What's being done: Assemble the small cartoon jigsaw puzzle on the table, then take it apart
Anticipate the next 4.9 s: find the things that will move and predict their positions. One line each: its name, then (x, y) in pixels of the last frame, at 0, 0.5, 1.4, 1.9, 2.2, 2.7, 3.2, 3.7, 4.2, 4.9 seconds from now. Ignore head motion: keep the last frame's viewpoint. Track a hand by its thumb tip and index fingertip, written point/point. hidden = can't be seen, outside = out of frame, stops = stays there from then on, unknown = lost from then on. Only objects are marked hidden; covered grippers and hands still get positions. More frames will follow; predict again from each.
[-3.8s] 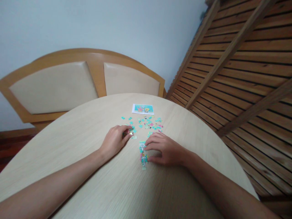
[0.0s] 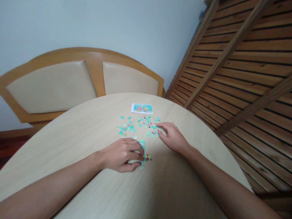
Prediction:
yellow cartoon face puzzle piece: hidden hidden (162, 134) (158, 142) (157, 141) (157, 146) (152, 149) (148, 150) stops
right hand: (159, 131)/(155, 126) (161, 130)/(158, 130) (160, 134)/(159, 135) (158, 137)/(161, 143) (159, 142)/(156, 139) (158, 148)/(157, 144) (152, 148)/(150, 146) (149, 149)/(147, 150) (149, 150)/(147, 150) (149, 152)/(147, 149)

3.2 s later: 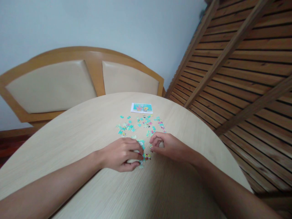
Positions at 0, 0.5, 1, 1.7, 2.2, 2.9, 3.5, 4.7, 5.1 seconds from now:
turquoise puzzle piece: hidden hidden hidden hidden hidden hidden (170, 126) (155, 143) (151, 144)
left hand: (140, 164)/(145, 162) (140, 164)/(145, 163) (140, 164)/(145, 163) (140, 164)/(145, 163) (140, 164)/(145, 162) (140, 165)/(145, 163) (140, 164)/(145, 162) (140, 154)/(143, 151) (139, 155)/(145, 154)
right hand: (151, 148)/(150, 145) (148, 149)/(147, 149) (149, 150)/(146, 149) (149, 151)/(146, 149) (147, 151)/(146, 149) (159, 129)/(161, 118) (174, 129)/(169, 125) (157, 143)/(155, 141) (155, 144)/(152, 144)

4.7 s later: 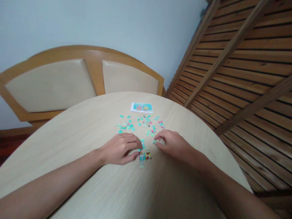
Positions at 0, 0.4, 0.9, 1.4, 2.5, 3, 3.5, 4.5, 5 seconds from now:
turquoise puzzle piece: (155, 142) (151, 143) (146, 147) (145, 148) (146, 150) stops
right hand: (157, 142)/(155, 141) (155, 143)/(152, 143) (149, 148)/(147, 149) (148, 149)/(145, 149) (148, 152)/(149, 153) (150, 154)/(151, 155) (150, 155)/(150, 154) (151, 139)/(149, 137) (151, 137)/(148, 128)

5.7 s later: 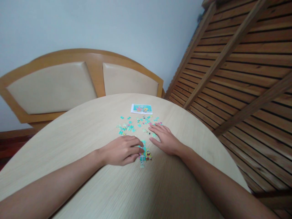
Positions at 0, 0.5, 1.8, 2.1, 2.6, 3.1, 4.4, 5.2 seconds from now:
yellow and turquoise puzzle piece: hidden hidden (157, 147) (151, 145) (154, 146) (152, 149) (151, 151) (151, 152)
right hand: (150, 139)/(148, 129) (153, 129)/(151, 123) (160, 145)/(155, 149) (154, 144)/(152, 146) (156, 147)/(154, 146) (154, 148)/(153, 148) (152, 153)/(151, 151) (152, 152)/(152, 153)

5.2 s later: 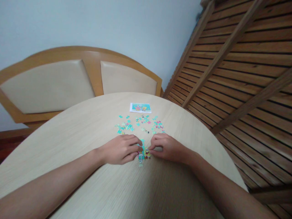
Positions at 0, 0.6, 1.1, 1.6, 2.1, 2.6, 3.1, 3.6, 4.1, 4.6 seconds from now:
turquoise patterned puzzle piece: hidden hidden hidden (134, 127) (145, 132) (154, 143) (154, 145) (155, 146) (154, 153) (151, 154)
left hand: (138, 153)/(142, 153) (138, 153)/(142, 153) (138, 153)/(142, 153) (139, 154)/(141, 153) (139, 153)/(142, 153) (138, 153)/(142, 152) (139, 157)/(148, 154) stops
right hand: (151, 151)/(151, 152) (147, 145)/(143, 135) (150, 136)/(149, 128) (134, 132)/(132, 126) (146, 137)/(142, 137) (159, 140)/(151, 142) (158, 143)/(151, 147) (157, 148)/(153, 144) (158, 150)/(155, 150) (154, 167)/(150, 159)

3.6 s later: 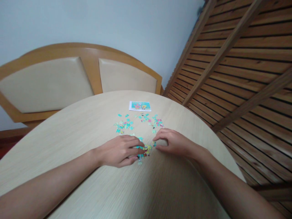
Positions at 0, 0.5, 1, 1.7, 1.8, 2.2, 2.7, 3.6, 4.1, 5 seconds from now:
turquoise patterned puzzle piece: (155, 145) (154, 153) (151, 153) (151, 151) (151, 149) (146, 151) (147, 149) (145, 149) (146, 148) (147, 151)
right hand: (157, 147)/(153, 143) (157, 149)/(155, 149) (154, 166)/(150, 158) (151, 151)/(150, 154) (152, 148)/(151, 152) (148, 152)/(147, 152) (150, 152)/(147, 151) (143, 153)/(144, 149) (143, 154)/(145, 147) (150, 157)/(147, 150)

